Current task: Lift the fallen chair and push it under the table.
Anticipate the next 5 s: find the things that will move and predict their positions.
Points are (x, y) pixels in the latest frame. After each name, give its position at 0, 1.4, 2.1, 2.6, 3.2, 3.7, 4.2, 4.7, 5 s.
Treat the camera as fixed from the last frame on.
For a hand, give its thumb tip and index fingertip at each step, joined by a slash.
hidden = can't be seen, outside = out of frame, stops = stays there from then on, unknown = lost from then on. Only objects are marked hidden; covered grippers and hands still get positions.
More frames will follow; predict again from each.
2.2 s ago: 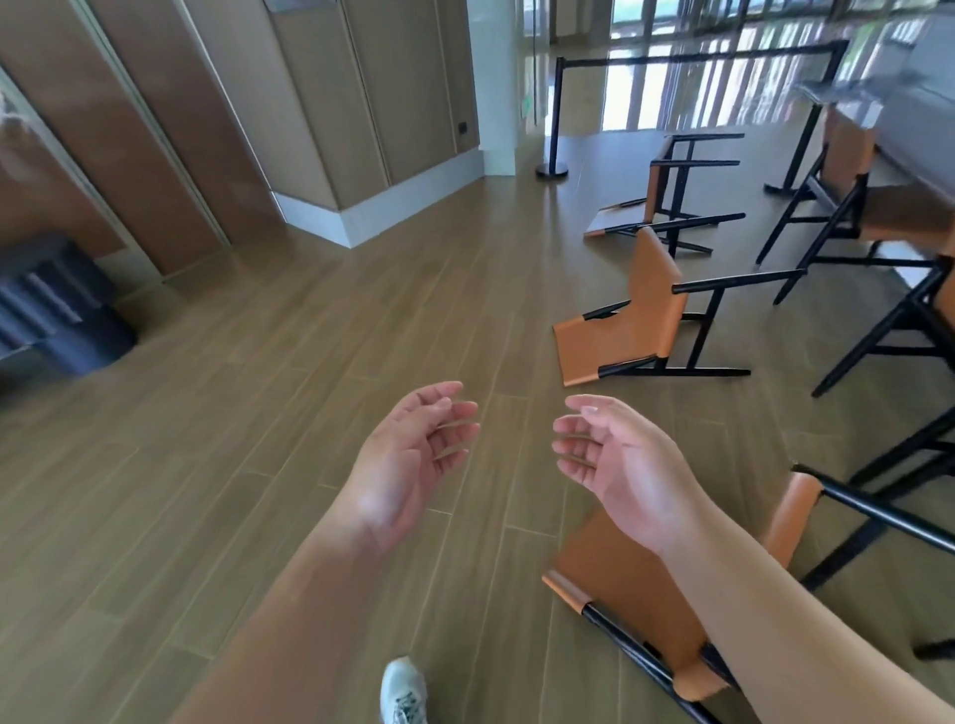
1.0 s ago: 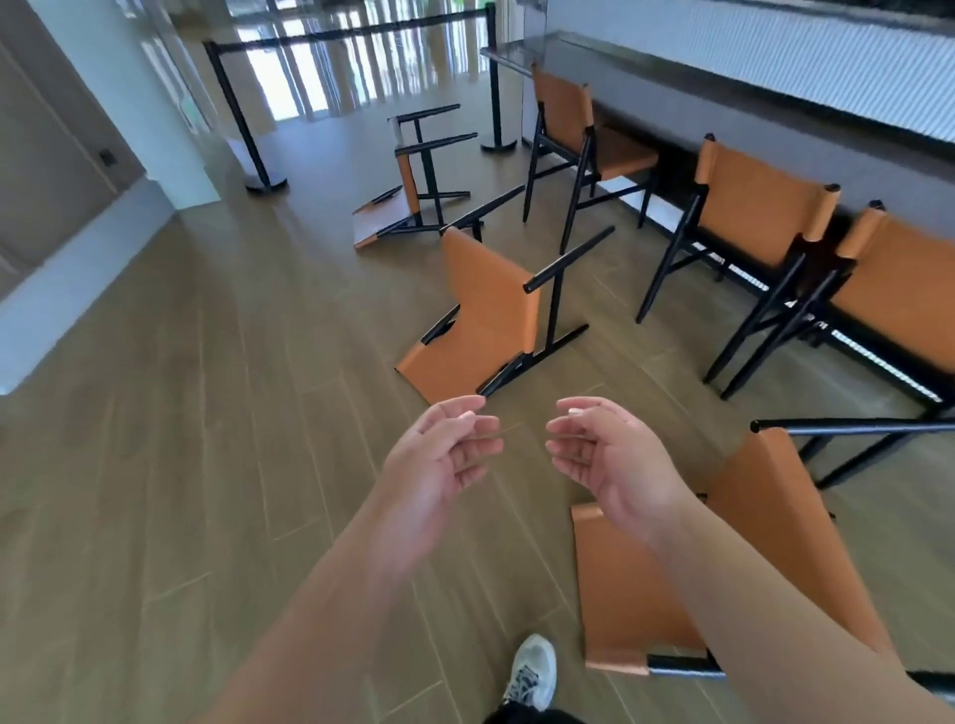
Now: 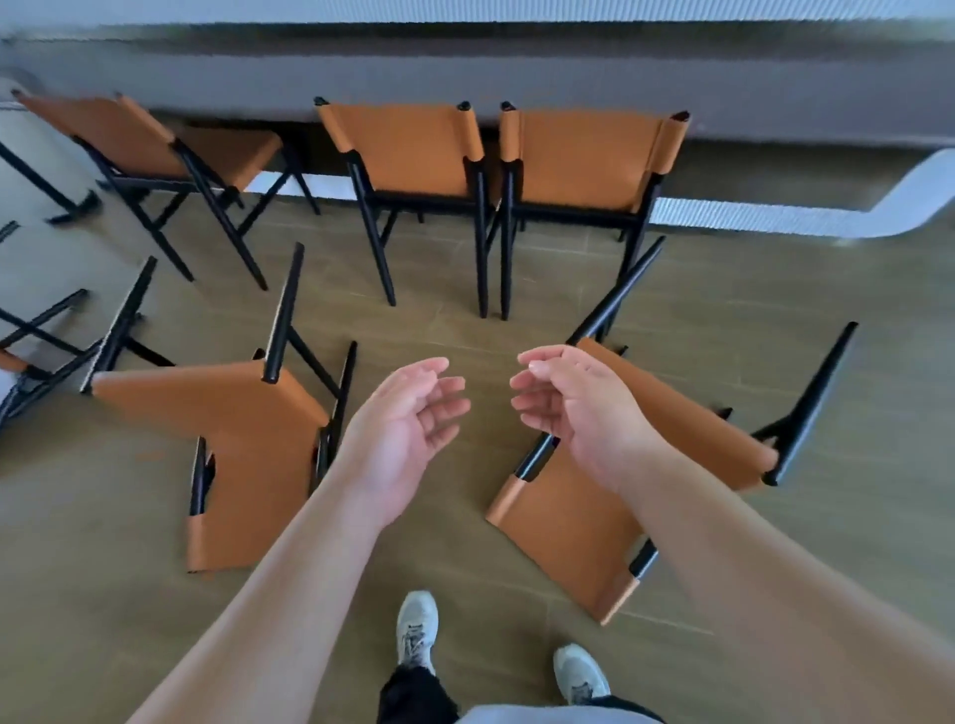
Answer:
orange leather chair with black legs: (634, 470) (634, 470) (603, 479) (604, 478) (607, 475) (625, 486) (658, 459) (696, 426) (710, 405)
left hand: (430, 377)/(449, 362) (537, 508)/(544, 507) (522, 544)/(549, 533) (520, 539)/(550, 541) (516, 533)/(552, 537) (541, 554)/(580, 554) (560, 523)/(608, 523) (592, 500)/(629, 499) (599, 468)/(621, 472)
right hand: (535, 366)/(519, 361) (581, 539)/(578, 535) (561, 587)/(573, 557) (571, 597)/(572, 564) (574, 592)/(571, 560) (611, 608)/(603, 572) (643, 590)/(632, 545) (684, 561)/(665, 514) (721, 527)/(703, 511)

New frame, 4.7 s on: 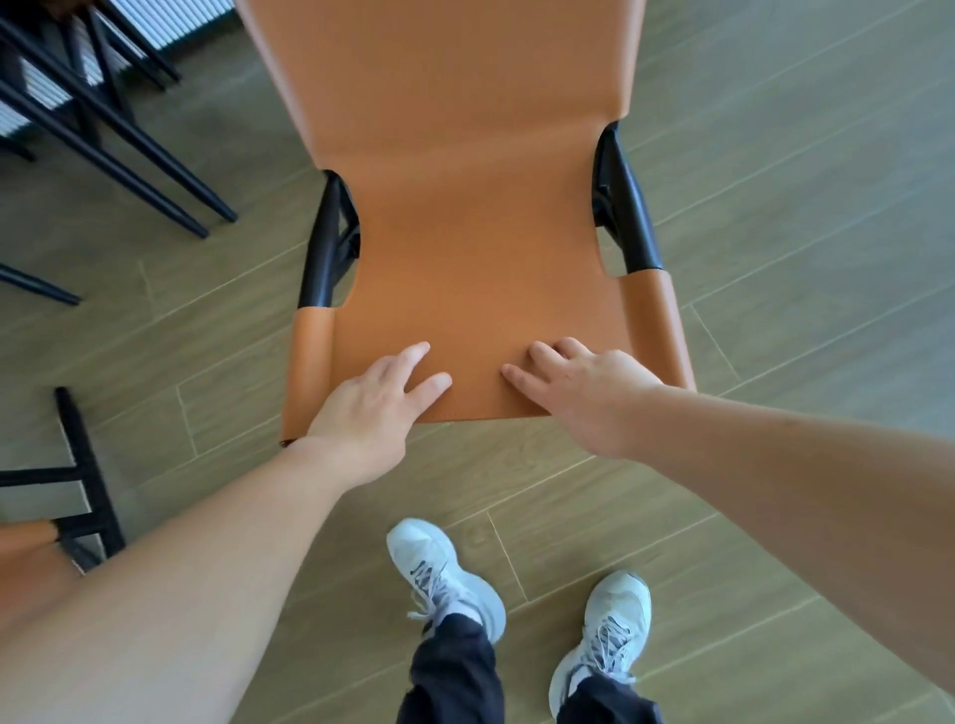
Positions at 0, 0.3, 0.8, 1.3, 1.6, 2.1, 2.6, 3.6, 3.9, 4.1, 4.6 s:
orange leather chair with black legs: (470, 172) (450, 93) outside outside outside outside outside outside outside outside outside
left hand: (387, 413)/(443, 368) (335, 365)/(380, 342) (305, 241)/(382, 231) (222, 185)/(333, 178) (226, 46)/(295, 39) outside outside outside outside outside outside
right hand: (571, 408)/(505, 355) (586, 321)/(544, 312) (584, 208)/(533, 208) (596, 139)/(518, 147) outside outside outside outside outside outside outside

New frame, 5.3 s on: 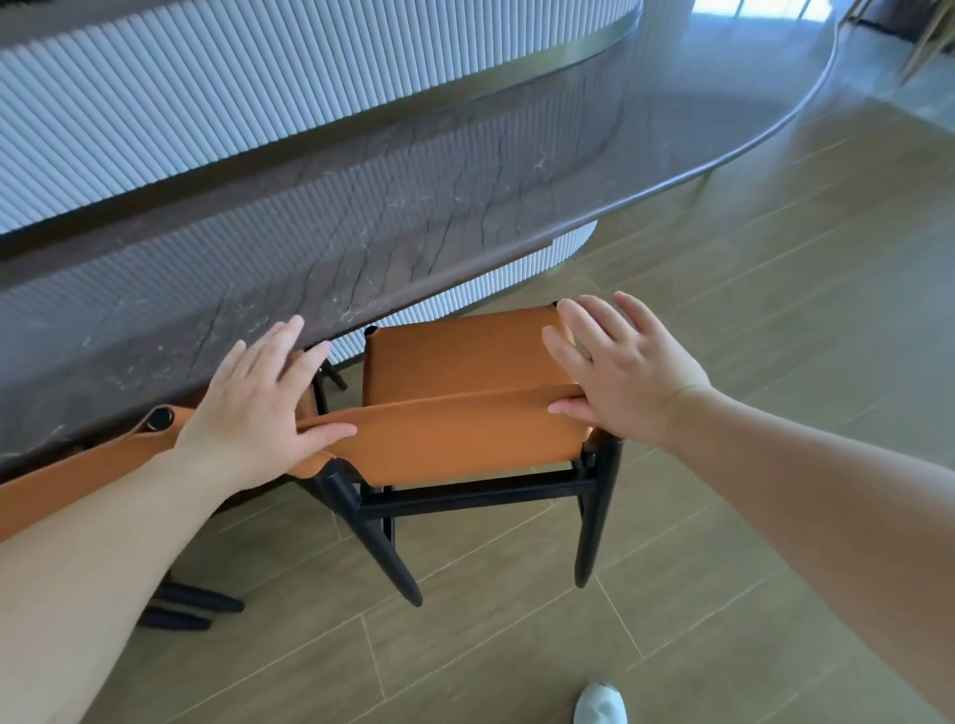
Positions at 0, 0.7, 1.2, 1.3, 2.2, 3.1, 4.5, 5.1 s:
orange leather chair with black legs: (463, 425) (504, 352) (525, 313) (518, 305) (456, 265) (489, 289) (545, 271) (519, 273)
left hand: (351, 430)/(319, 344) (411, 360)/(372, 324) (442, 312)/(393, 288) (438, 297)/(390, 275) (365, 235)/(335, 225) (389, 293)/(358, 257) (481, 284)/(434, 263) (444, 275)/(395, 261)
right hand: (559, 405)/(565, 326) (567, 333)/(557, 251) (558, 285)/(545, 207) (548, 269)/(536, 197) (478, 212)/(481, 166) (540, 255)/(521, 191) (600, 230)/(575, 173) (572, 240)/(557, 185)

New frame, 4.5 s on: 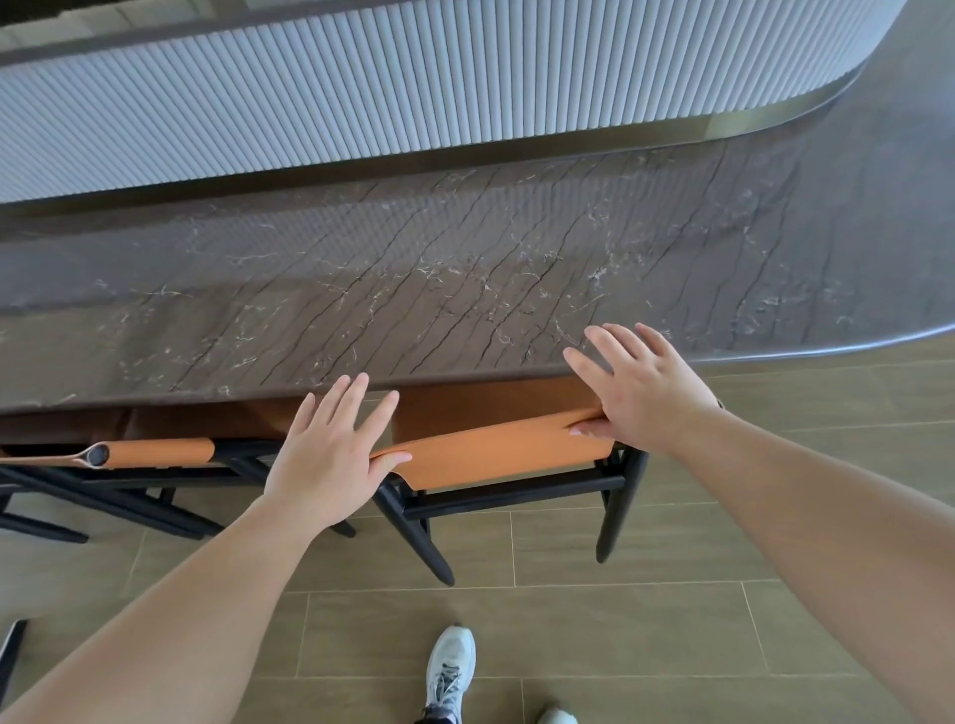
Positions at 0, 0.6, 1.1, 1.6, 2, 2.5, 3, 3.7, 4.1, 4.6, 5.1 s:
orange leather chair with black legs: (492, 455) (467, 446) (447, 442) (463, 451) (463, 439) (460, 437) (460, 432) (457, 437) (476, 448) stops
left hand: (401, 457)/(380, 400) (373, 427)/(349, 378) (343, 421)/(347, 375) (359, 452)/(353, 413) (376, 435)/(367, 380) (371, 439)/(357, 373) (377, 433)/(360, 371) (380, 436)/(376, 382) (341, 420)/(356, 407) outside unknown
right hand: (579, 432)/(581, 350) (539, 431)/(555, 355) (510, 426)/(524, 356) (526, 451)/(538, 382) (533, 427)/(541, 360) (525, 426)/(532, 363) (527, 424)/(535, 364) (495, 427)/(502, 378) (488, 411)/(485, 405) (224, 527)/(196, 533) unknown

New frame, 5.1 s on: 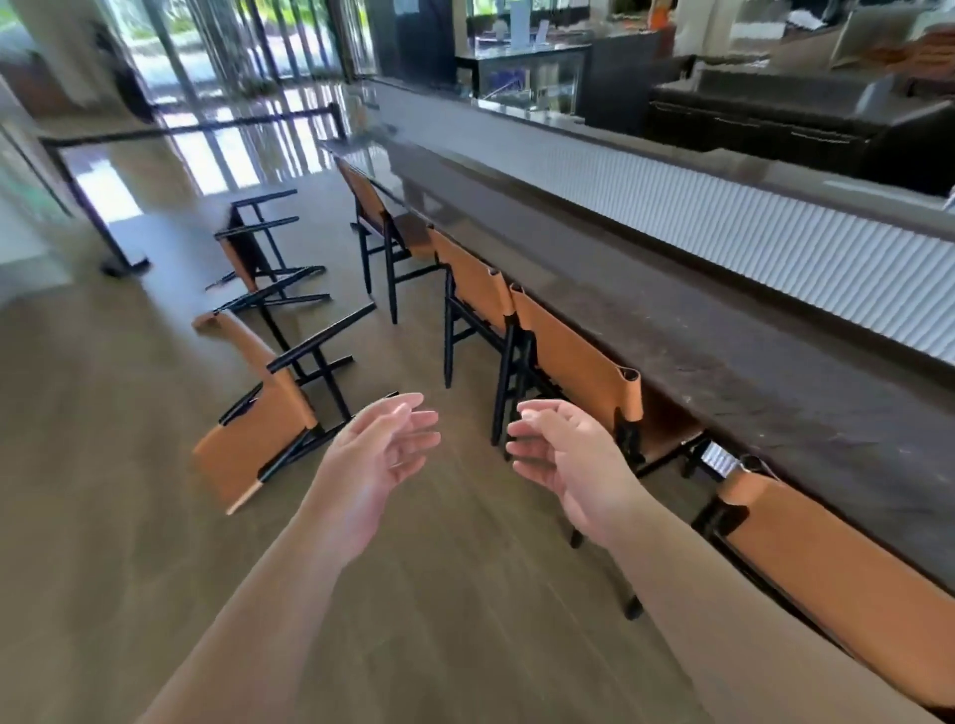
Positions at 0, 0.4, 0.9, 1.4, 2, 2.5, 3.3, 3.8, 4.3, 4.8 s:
left hand: (407, 412)/(428, 404) (15, 432)/(42, 421) outside outside outside outside outside outside outside outside/(10, 189)
right hand: (528, 419)/(516, 412) (150, 410)/(151, 404) outside outside outside outside outside outside (19, 207)/(20, 206) (11, 212)/(11, 210)

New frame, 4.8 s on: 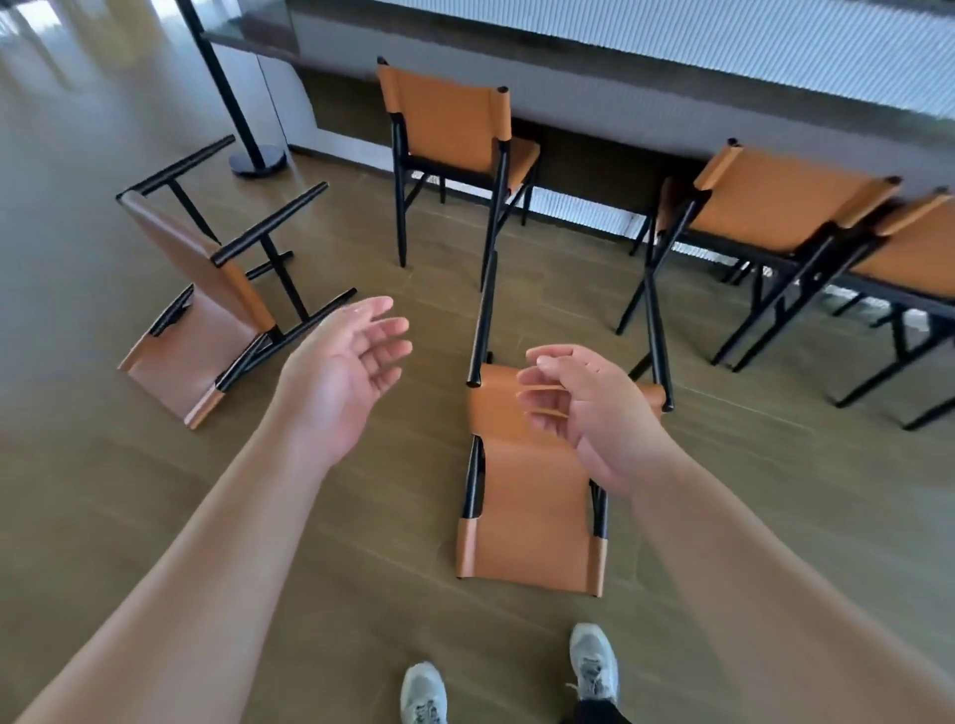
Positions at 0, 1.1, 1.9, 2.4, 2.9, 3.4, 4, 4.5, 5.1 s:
orange leather chair with black legs: (540, 448) (540, 448) (540, 448) (541, 492) (540, 487) (541, 484) (557, 479) (571, 421) (592, 337)
left hand: (369, 312)/(390, 304) (544, 491)/(554, 499) (508, 587)/(516, 554) (484, 578)/(513, 552) (486, 575)/(521, 559) (486, 573)/(525, 562) (497, 585)/(541, 572) (501, 525)/(556, 518) (518, 407)/(563, 391)
right hand: (544, 361)/(526, 358) (605, 512)/(600, 508) (570, 594)/(551, 564) (570, 589)/(553, 561) (559, 582)/(549, 555) (562, 584)/(552, 557) (589, 594)/(569, 564) (610, 545)/(579, 513) (647, 424)/(618, 403)

